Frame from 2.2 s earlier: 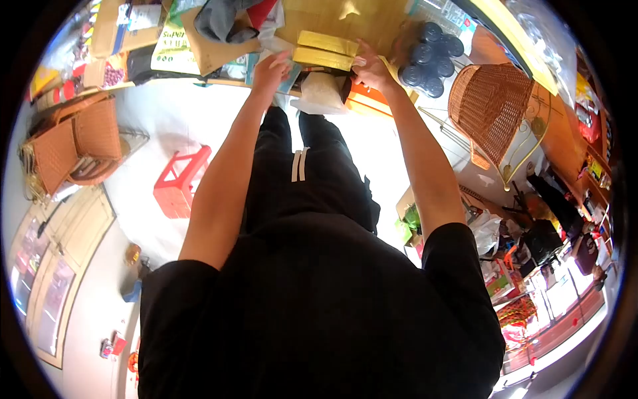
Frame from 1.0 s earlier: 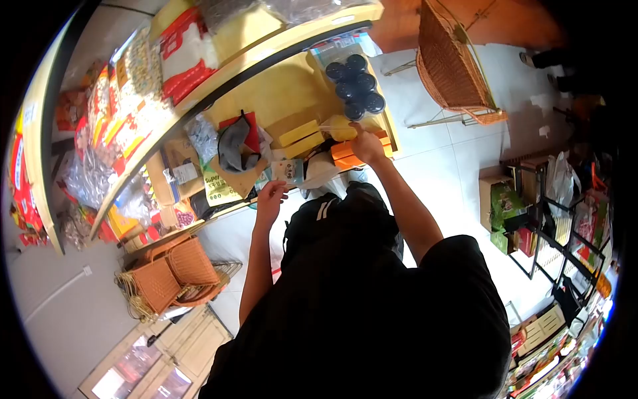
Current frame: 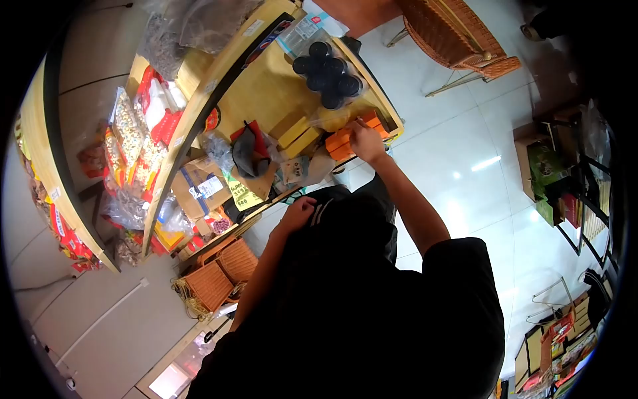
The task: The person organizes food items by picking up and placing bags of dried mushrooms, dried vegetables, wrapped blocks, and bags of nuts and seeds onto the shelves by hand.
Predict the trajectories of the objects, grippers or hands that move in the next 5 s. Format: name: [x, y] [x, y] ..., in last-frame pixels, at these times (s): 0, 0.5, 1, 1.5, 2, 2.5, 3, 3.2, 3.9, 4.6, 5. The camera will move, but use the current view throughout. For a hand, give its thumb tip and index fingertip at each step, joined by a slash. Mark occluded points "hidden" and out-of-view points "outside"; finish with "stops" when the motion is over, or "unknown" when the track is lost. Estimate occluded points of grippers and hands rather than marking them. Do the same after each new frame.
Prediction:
clear seed bag with orange label: [127, 120] [127, 120] [127, 120] [127, 120] [127, 120] [127, 120] [127, 120] [131, 123] [141, 136] [172, 167] [180, 207]
left hand: [312, 207]/[313, 201] [313, 212]/[313, 207] [307, 210]/[309, 204] [144, 309]/[135, 306] [159, 355]/[157, 355] [158, 366]/[162, 363] [120, 226]/[107, 221] [132, 182]/[119, 174] [132, 172]/[137, 159] [178, 193]/[173, 174] [184, 223]/[181, 206]
right hand: [355, 133]/[349, 127] [350, 148]/[342, 141] [349, 157]/[337, 143] [291, 161]/[290, 153] [207, 189]/[204, 178] [172, 188]/[162, 180] [143, 152]/[140, 123] [144, 147]/[145, 124] [144, 171]/[149, 156] [172, 198]/[179, 178] [190, 227]/[183, 210]

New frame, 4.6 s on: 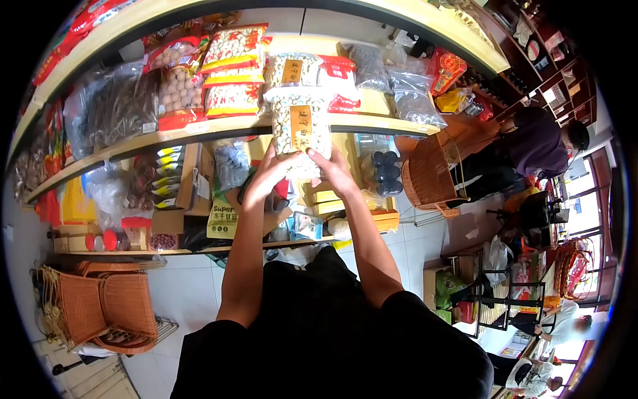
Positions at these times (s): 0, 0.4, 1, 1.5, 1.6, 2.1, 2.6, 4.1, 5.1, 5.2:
clear seed bag with orange label: [301, 130] [277, 167] [249, 208] [268, 226] [271, 228] [288, 227] [294, 198] [298, 195] stops
clear seed bag with orange label: [293, 72] [293, 72] [293, 72] [293, 72] [293, 72] [293, 72] [293, 72] [293, 72] [288, 86] [289, 87]
left hand: [298, 154]/[290, 135] [275, 184]/[274, 167] [246, 215]/[246, 207] [269, 224]/[268, 223] [272, 225]/[271, 225] [293, 229]/[289, 225] [293, 219]/[283, 210] [269, 155]/[252, 132] [274, 118]/[263, 110] [276, 119]/[265, 112]
right hand: [310, 151]/[312, 144] [293, 194]/[294, 173] [264, 227]/[264, 213] [280, 233]/[281, 242] [283, 232]/[285, 244] [300, 232]/[301, 241] [299, 220]/[306, 211] [306, 148]/[320, 128] [305, 107]/[311, 107] [306, 106]/[312, 106]

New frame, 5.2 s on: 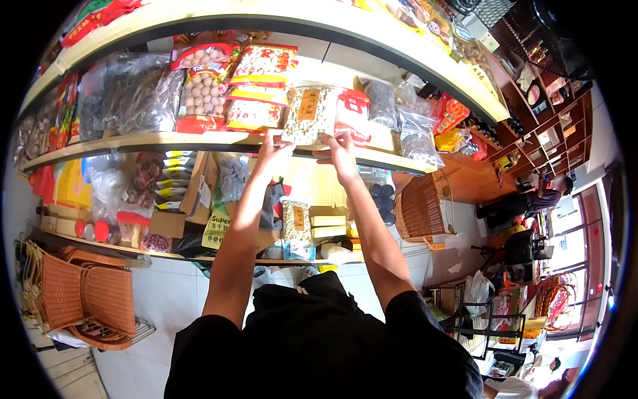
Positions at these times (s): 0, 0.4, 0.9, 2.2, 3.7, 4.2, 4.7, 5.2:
clear seed bag with orange label: [309, 114] [310, 135] [318, 195] [296, 232] [299, 218] stops
left hand: [294, 143]/[284, 134] [294, 159]/[291, 150] [309, 216]/[306, 204] [300, 252]/[296, 243] [298, 248]/[293, 232] [286, 256]/[283, 250] [294, 257]/[290, 259] [316, 208]/[313, 208]
right hand: [325, 135]/[329, 136] [329, 160]/[340, 163] [333, 233]/[339, 215] [311, 239]/[313, 237] [303, 250]/[317, 239] [300, 258]/[295, 255] [310, 237]/[303, 238] [360, 226]/[353, 222]

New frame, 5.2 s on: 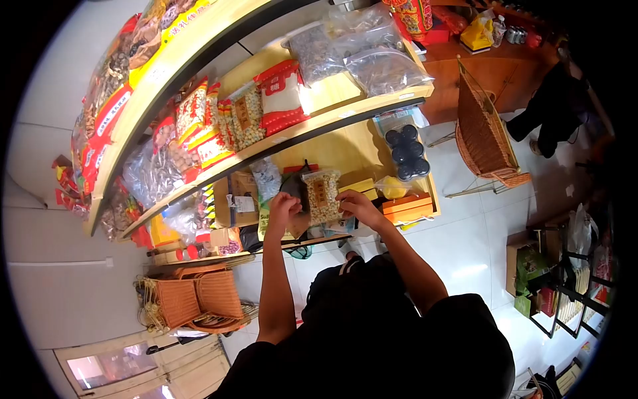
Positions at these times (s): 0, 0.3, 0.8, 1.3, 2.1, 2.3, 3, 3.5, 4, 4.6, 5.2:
clear seed bag with orange label: [246, 116] [246, 116] [246, 116] [246, 116] [239, 117] [241, 117] [245, 111] [247, 111] [248, 115] [238, 105] [239, 145]
left hand: [292, 199]/[290, 199] [274, 184]/[276, 184] [241, 173]/[245, 174] [236, 154]/[230, 139] [226, 143]/[230, 126] [223, 140]/[229, 128] [234, 133]/[238, 121] [245, 136]/[242, 122] [246, 140]/[237, 127] [230, 136]/[233, 131] [227, 153]/[245, 140]
right hand: [342, 203]/[337, 199] [336, 206]/[329, 199] [315, 207]/[307, 196] [249, 156]/[257, 128] [253, 140]/[260, 119] [253, 139]/[258, 119] [249, 141]/[256, 119] [248, 149]/[256, 124] [253, 149]/[265, 128] [233, 137]/[238, 135] [239, 174]/[236, 167]

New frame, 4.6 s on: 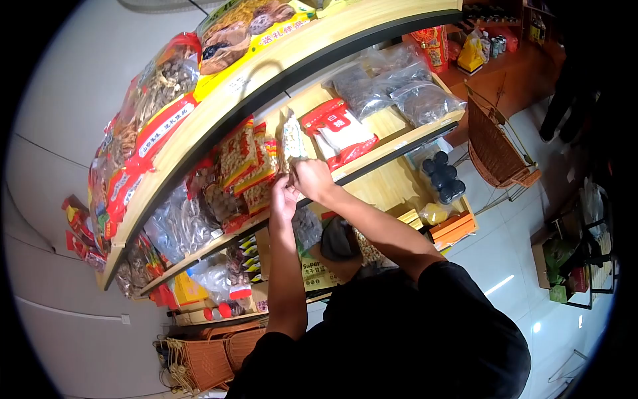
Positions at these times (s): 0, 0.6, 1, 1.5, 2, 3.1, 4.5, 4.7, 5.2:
clear seed bag with orange label: [291, 143] [308, 180] [342, 221] [364, 235] [367, 234] stops
left hand: [285, 175]/[288, 170] [290, 191]/[307, 177] [330, 229]/[338, 218] [352, 235]/[351, 230] [361, 225]/[358, 227] [367, 254]/[365, 260] [372, 261]/[368, 251] [372, 263]/[369, 251] [372, 262]/[366, 246]
right hand: [296, 173]/[300, 172] [332, 201]/[328, 195] [385, 249]/[383, 249] [392, 257]/[394, 242] [382, 249]/[385, 246] [383, 252]/[385, 240] [383, 270]/[379, 250] [378, 263]/[374, 243] [375, 258]/[368, 237]

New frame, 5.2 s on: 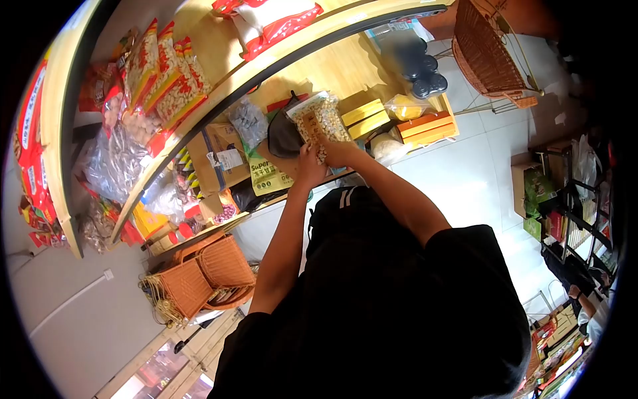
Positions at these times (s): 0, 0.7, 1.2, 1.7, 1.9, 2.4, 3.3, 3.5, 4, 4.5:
dark gray cloth: [284, 135] [284, 135] [284, 135] [284, 135] [284, 135] [284, 135] [284, 135] [281, 135] [203, 153] [186, 77]
left hand: [325, 162]/[318, 143] [331, 132]/[323, 124] [326, 140]/[322, 134] [269, 197]/[273, 193] [260, 188]/[263, 184] [282, 179]/[284, 176] [261, 190]/[263, 186] [252, 198]/[249, 189] [236, 163]/[240, 155] [141, 145]/[132, 136]
right hand: [328, 159]/[319, 132] [337, 160]/[329, 140] [347, 158]/[341, 153] [334, 149]/[330, 145] [334, 154]/[328, 141] [338, 159]/[329, 135] [286, 164]/[291, 154] [287, 162]/[293, 153] [195, 139]/[185, 127] [172, 85]/[159, 59]

